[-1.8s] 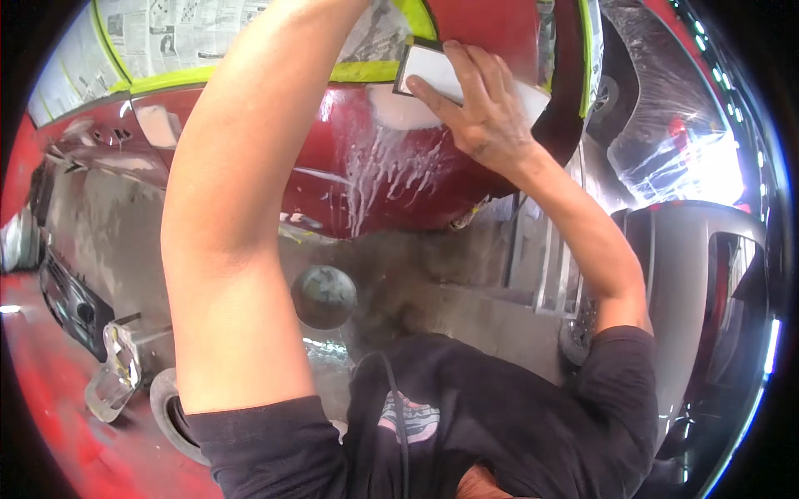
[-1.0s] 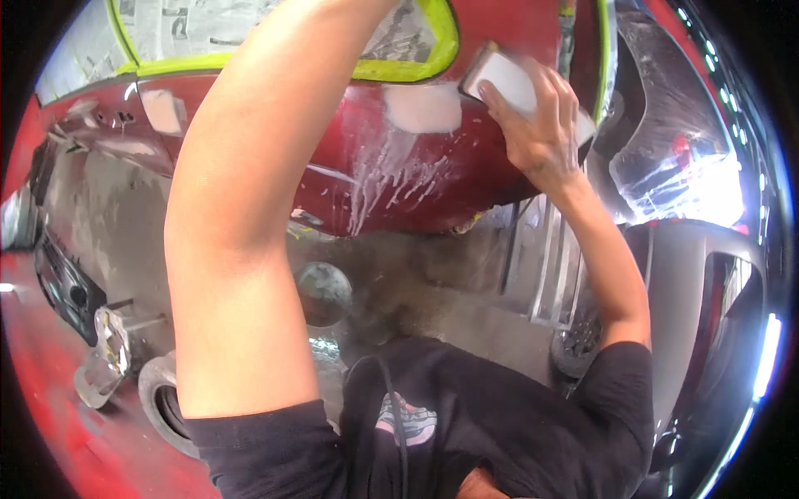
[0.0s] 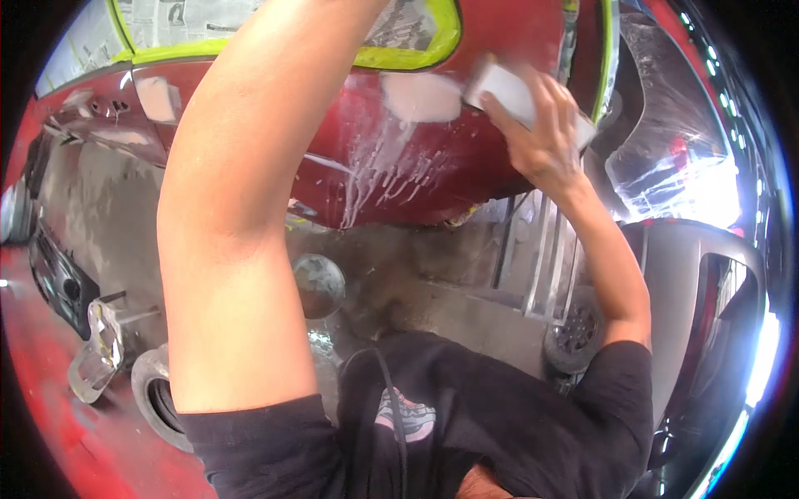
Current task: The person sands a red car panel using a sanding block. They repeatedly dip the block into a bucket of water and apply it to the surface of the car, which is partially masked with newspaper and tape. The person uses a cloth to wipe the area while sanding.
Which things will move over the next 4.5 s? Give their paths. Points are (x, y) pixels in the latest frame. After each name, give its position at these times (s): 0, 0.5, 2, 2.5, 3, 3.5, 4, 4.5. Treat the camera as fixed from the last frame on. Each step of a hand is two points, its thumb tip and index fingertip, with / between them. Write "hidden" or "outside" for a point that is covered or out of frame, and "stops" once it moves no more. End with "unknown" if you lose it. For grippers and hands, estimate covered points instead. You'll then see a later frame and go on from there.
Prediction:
white rectangular sanding block: (529, 106) (505, 94) (484, 80) (532, 100) (510, 92) (506, 80) (533, 102) (500, 76)
right hand: (501, 120)/(474, 91) (484, 106)/(453, 76) (470, 104)/(443, 73) (500, 111)/(480, 82) (483, 104)/(460, 76) (489, 100)/(463, 70) (500, 112)/(478, 83) (482, 99)/(459, 66)

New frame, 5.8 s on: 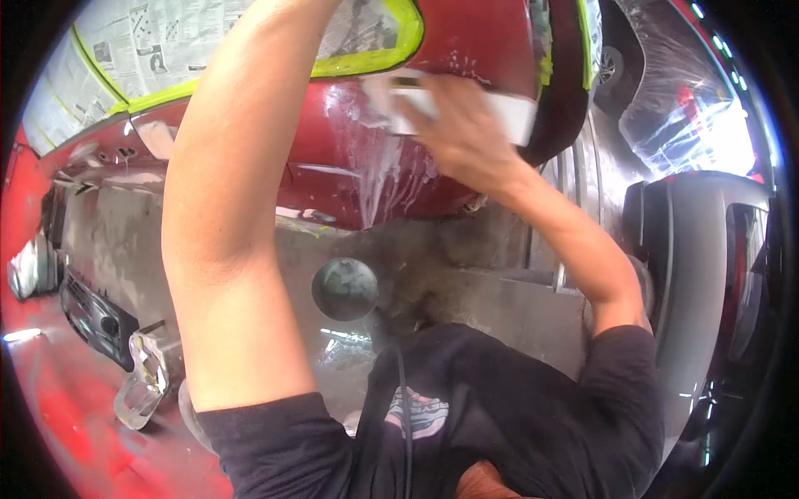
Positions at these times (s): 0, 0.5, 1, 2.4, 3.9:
white rectangular sanding block: (459, 112) (507, 126) (454, 112) (510, 122) (431, 113)
right hand: (433, 131)/(411, 95) (459, 133)/(441, 98) (423, 124)/(400, 89) (473, 138)/(453, 106) (399, 133)/(373, 99)

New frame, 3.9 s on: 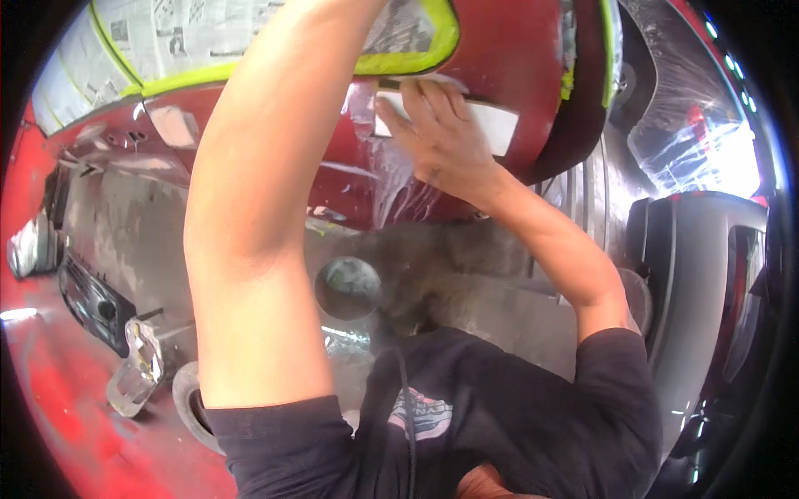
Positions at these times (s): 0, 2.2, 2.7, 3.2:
white rectangular sanding block: (446, 120) (511, 136) (488, 137) (441, 125)
right hand: (413, 138)/(388, 103) (467, 146)/(447, 111) (446, 145)/(429, 112) (414, 139)/(391, 108)

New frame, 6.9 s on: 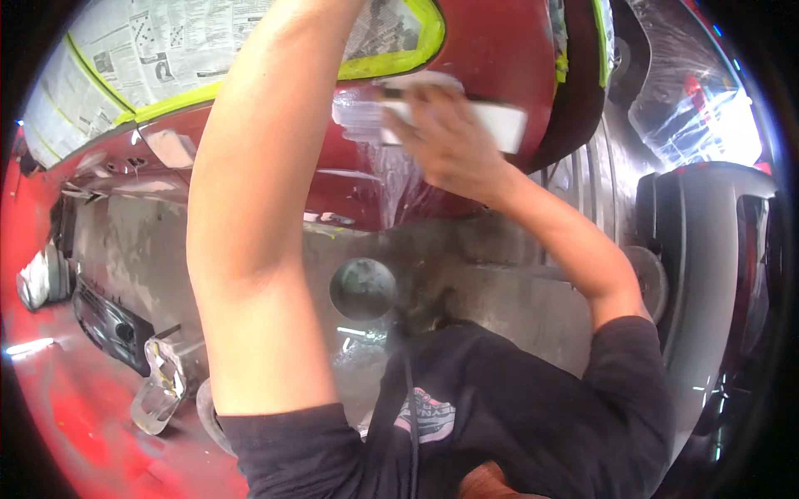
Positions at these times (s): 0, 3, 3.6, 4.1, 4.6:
white rectangular sanding block: (452, 122) (395, 113) (492, 253) (515, 270) (519, 265)
gray-purple cloth: hidden hidden (515, 86) (327, 104) (477, 124)
right hand: (420, 145)/(399, 113) (362, 137)/(337, 105) (473, 269)/(472, 238) (503, 286)/(501, 257) (514, 277)/(513, 252)

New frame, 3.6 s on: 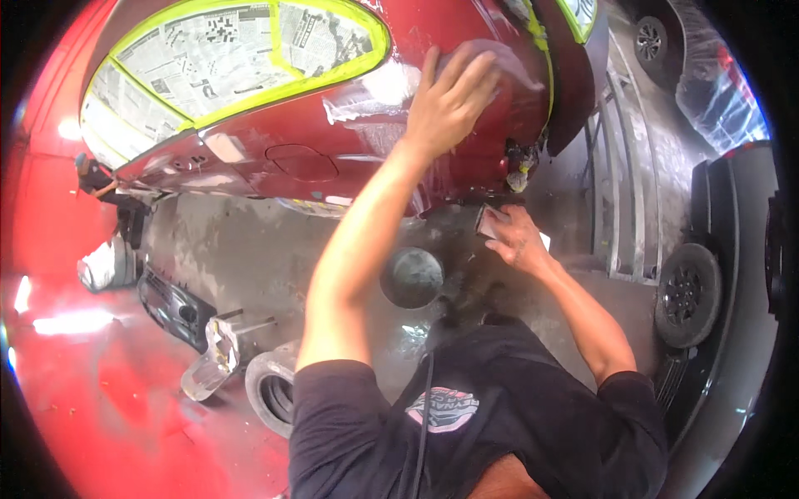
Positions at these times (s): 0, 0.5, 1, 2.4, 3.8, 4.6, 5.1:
white rectangular sanding block: (509, 232) (540, 253) (542, 247) (484, 100) (445, 48) (426, 47) (470, 54)
gray-purple cloth: (487, 62) (336, 102) (464, 103) (274, 105) stops
left hand: (482, 93)/(489, 72) (352, 110)/(322, 101) (495, 128)/(465, 99) (306, 96)/(285, 93) stops
right hand: (491, 247)/(489, 216) (526, 269)/(525, 239) (536, 260)/(537, 235) (460, 116)/(436, 86) (441, 68)/(401, 57) (425, 68)/(387, 60) (456, 71)/(420, 59)

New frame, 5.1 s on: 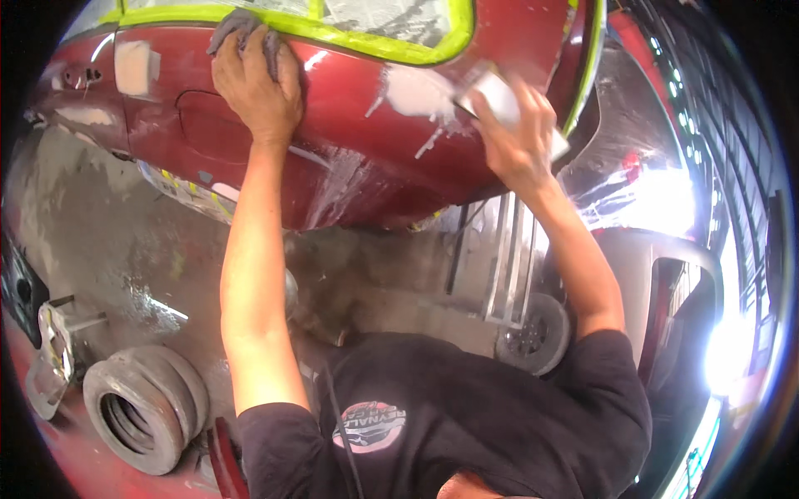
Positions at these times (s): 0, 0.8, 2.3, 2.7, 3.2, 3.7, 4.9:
white rectangular sanding block: (512, 115) (510, 111) (503, 104) (497, 98) (478, 83) (512, 113) (516, 111)
right hand: (478, 116)/(465, 89) (470, 111)/(456, 83) (467, 107)/(453, 76) (464, 108)/(449, 78) (452, 99)/(432, 71) (478, 117)/(466, 89) (480, 113)/(465, 84)

